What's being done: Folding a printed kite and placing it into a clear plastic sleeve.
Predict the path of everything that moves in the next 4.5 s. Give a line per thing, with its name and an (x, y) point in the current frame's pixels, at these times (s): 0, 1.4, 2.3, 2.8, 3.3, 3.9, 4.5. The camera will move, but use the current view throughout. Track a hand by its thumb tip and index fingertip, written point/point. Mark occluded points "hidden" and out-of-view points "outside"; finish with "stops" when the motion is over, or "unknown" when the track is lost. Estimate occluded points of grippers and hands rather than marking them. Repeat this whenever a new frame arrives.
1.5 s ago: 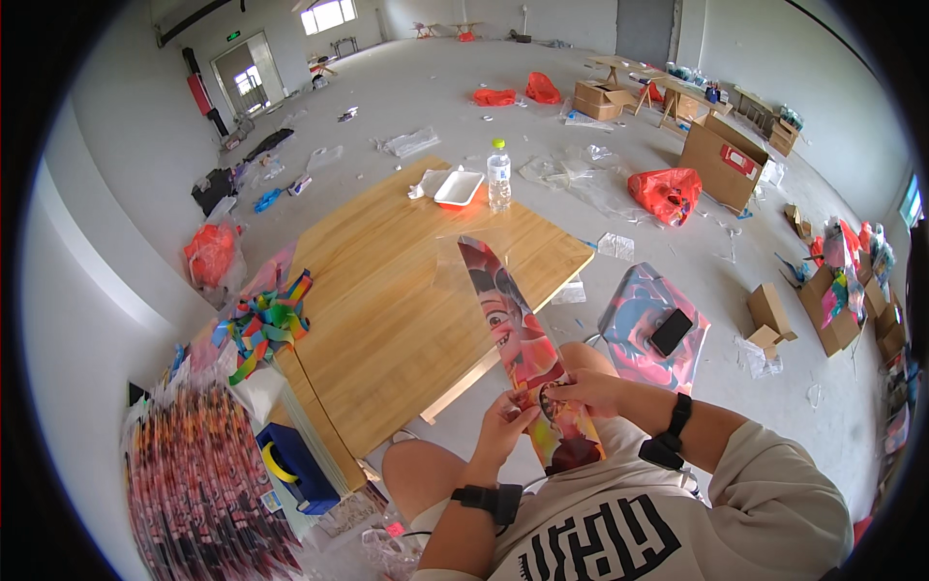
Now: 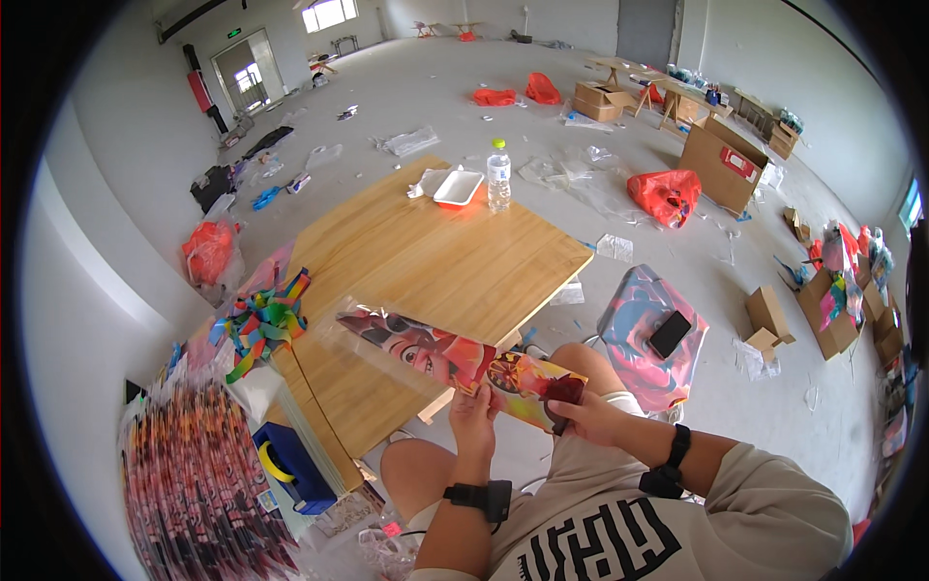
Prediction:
clear plastic sleeve: (418, 349) (427, 355) (429, 358) (432, 358) (435, 360) (444, 362) (457, 361)
left hand: (483, 387)/(481, 380) (498, 389)/(508, 384) (502, 392)/(502, 394) (514, 400)/(509, 388) (514, 396)/(509, 383) (515, 398)/(512, 378) (517, 398)/(521, 385)

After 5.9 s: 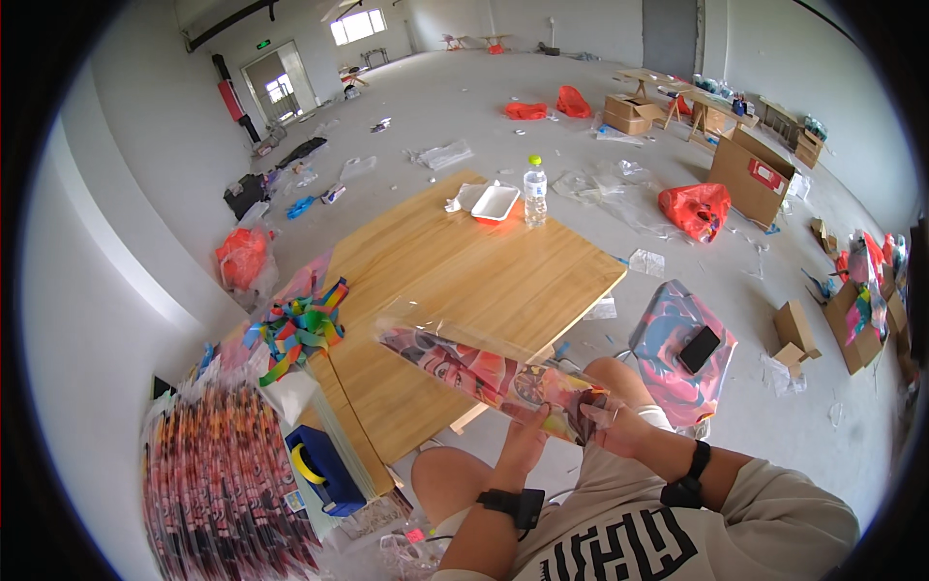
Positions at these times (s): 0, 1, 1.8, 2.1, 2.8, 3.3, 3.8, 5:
folded printed kite: (502, 381) (479, 381) (470, 437) (403, 465) (205, 531) (155, 517) (156, 506) (153, 514)
clear plastic sleeve: (496, 376) (482, 376) (458, 435) (396, 460) (202, 528) (153, 514) (155, 504) (151, 511)
left hand: (541, 406)/(543, 390) (499, 396)/(499, 392) (471, 467)/(475, 458) (378, 514)/(374, 498) (210, 564)/(212, 560) (149, 533)/(156, 531) (149, 531)/(155, 522) outside
right hand: (584, 406)/(574, 393) (662, 382)/(650, 379) (579, 362)/(560, 369) (542, 394)/(517, 398) (566, 398)/(551, 400) (572, 402)/(549, 406) (597, 398)/(574, 404) (612, 396)/(585, 405)

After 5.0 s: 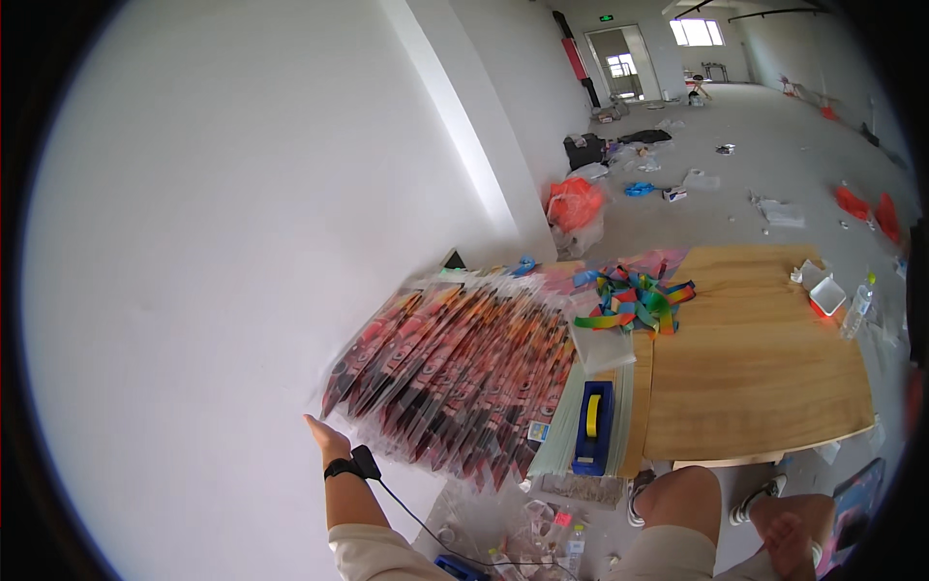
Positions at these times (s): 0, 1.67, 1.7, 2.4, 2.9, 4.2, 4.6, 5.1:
left hand: (304, 414)/(312, 417) (683, 513)/(691, 503) (690, 519)/(699, 509) (862, 489)/(862, 486) (823, 499)/(815, 503) (847, 487)/(839, 486) (850, 495)/(841, 493) (855, 498)/(858, 479)

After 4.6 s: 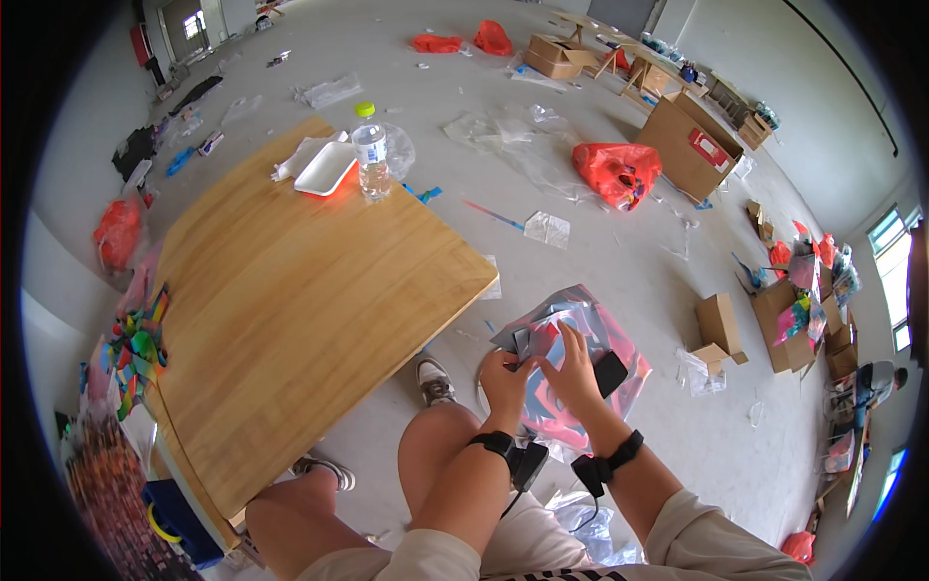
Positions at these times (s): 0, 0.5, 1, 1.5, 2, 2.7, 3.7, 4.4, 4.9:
flat cartoon kite sheet: (563, 363) (556, 361) (563, 357) (568, 358) (570, 359) (570, 367) (576, 375) (573, 386) (596, 406)
black smartphone: (607, 375) (607, 375) (607, 375) (607, 375) (607, 375) (588, 389) (609, 304) (578, 372) (585, 367)
left hand: (535, 357)/(516, 363) (546, 362)/(526, 345) (545, 361)/(532, 364) (552, 365)/(544, 364) (567, 384)/(570, 370) (557, 383)/(547, 389) (575, 422)/(554, 403) (575, 418)/(561, 402) (605, 442)/(598, 430)
right hand: (540, 360)/(560, 324) (560, 352)/(558, 341) (582, 375)/(584, 360) (566, 393)/(562, 384) (569, 375)/(568, 371) (609, 405)/(594, 363) (632, 307)/(629, 297) (588, 344)/(575, 338) (734, 410)/(730, 409)

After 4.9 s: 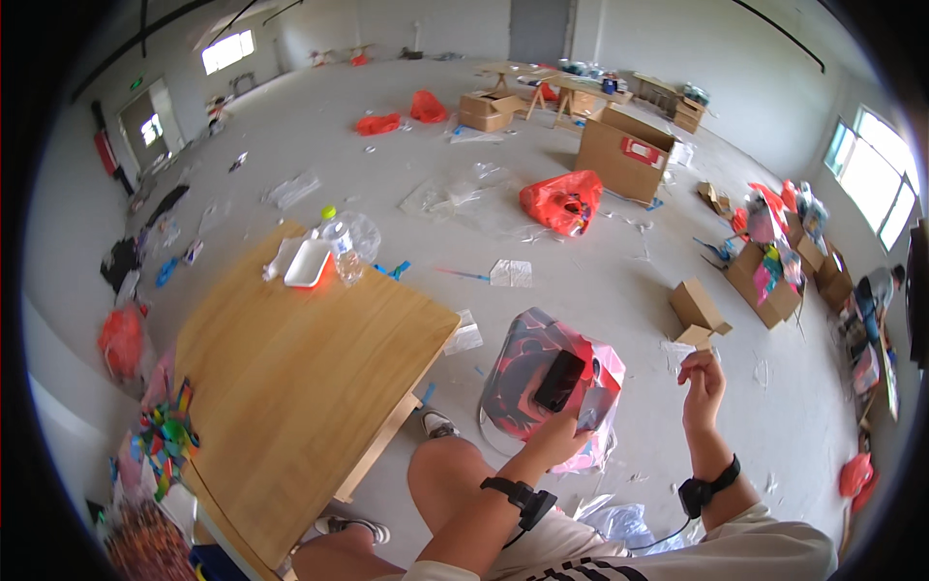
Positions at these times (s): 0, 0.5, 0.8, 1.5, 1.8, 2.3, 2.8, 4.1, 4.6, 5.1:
flat cartoon kite sheet: (573, 404) (627, 509) (575, 574) (352, 580) (353, 525) (331, 438) (305, 435) (293, 409) (289, 408) (287, 404)
left hand: (589, 432)/(582, 423) (593, 570)/(601, 534) outside outside (275, 579)/(248, 548) (250, 474)/(234, 461) (264, 464)/(243, 443) (311, 451)/(282, 425) (326, 440)/(296, 416) (320, 433)/(291, 410)
right hand: (695, 368)/(687, 368) (679, 523)/(679, 451) (612, 533)/(603, 450) (450, 437)/(433, 435) (449, 401)/(442, 405) (404, 348)/(408, 346) (374, 342)/(370, 325) (379, 461)/(362, 428) (434, 417)/(420, 407) (410, 501)/(400, 496)

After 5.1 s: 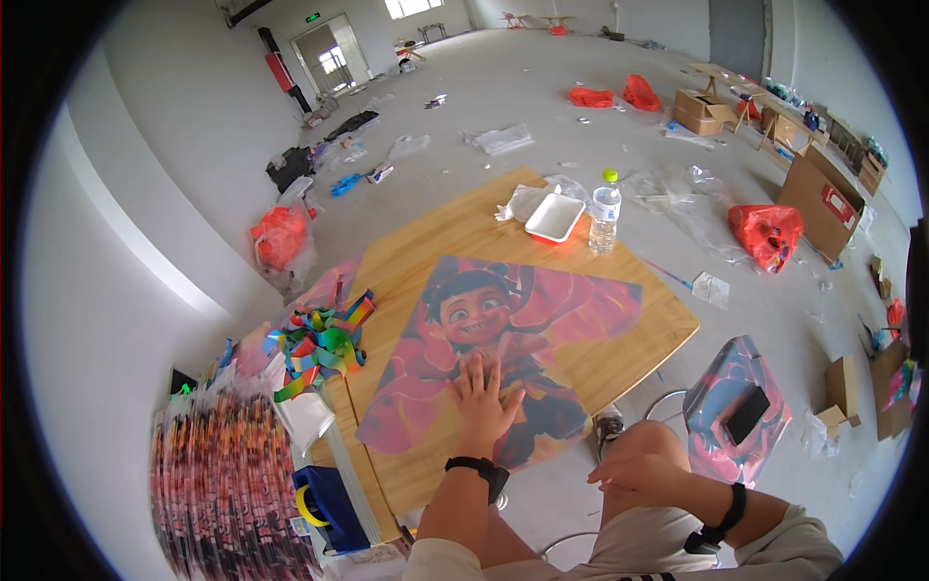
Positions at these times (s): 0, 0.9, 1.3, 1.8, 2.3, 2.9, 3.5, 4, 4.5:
left hand: (520, 393)/(495, 361) (522, 394)/(495, 359) (555, 461)/(536, 420) (564, 456)/(537, 416) (561, 454)/(540, 411) (382, 548)/(396, 544) (378, 528)/(389, 531) stops
right hand: (606, 491)/(595, 483) (605, 493)/(597, 489) (608, 488)/(602, 486) (623, 488)/(618, 486) (625, 488)/(623, 483) (625, 487)/(623, 485) (613, 485)/(612, 483) stops

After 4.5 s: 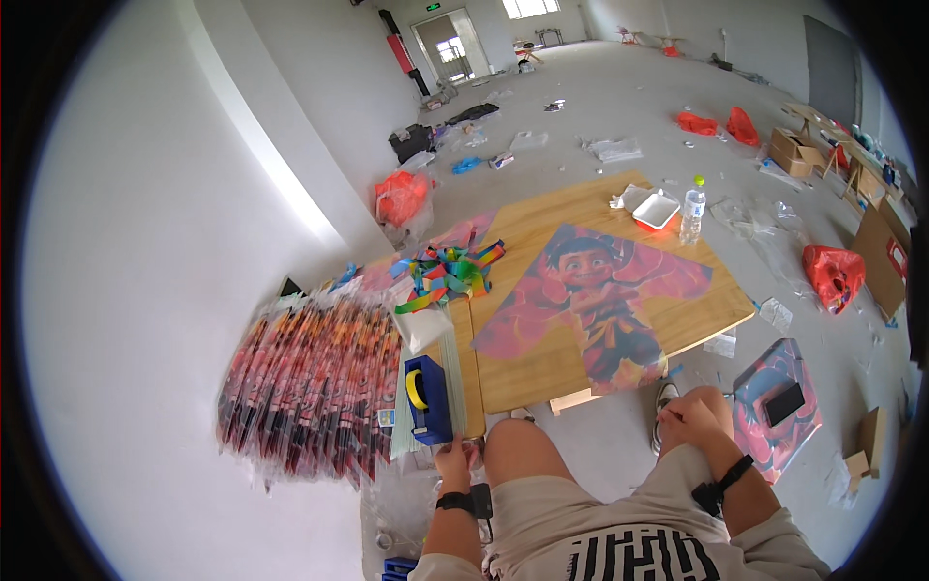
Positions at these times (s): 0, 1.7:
left hand: (458, 433)/(461, 442) (475, 465)/(477, 464)
right hand: (666, 415)/(664, 418) (640, 451)/(633, 458)

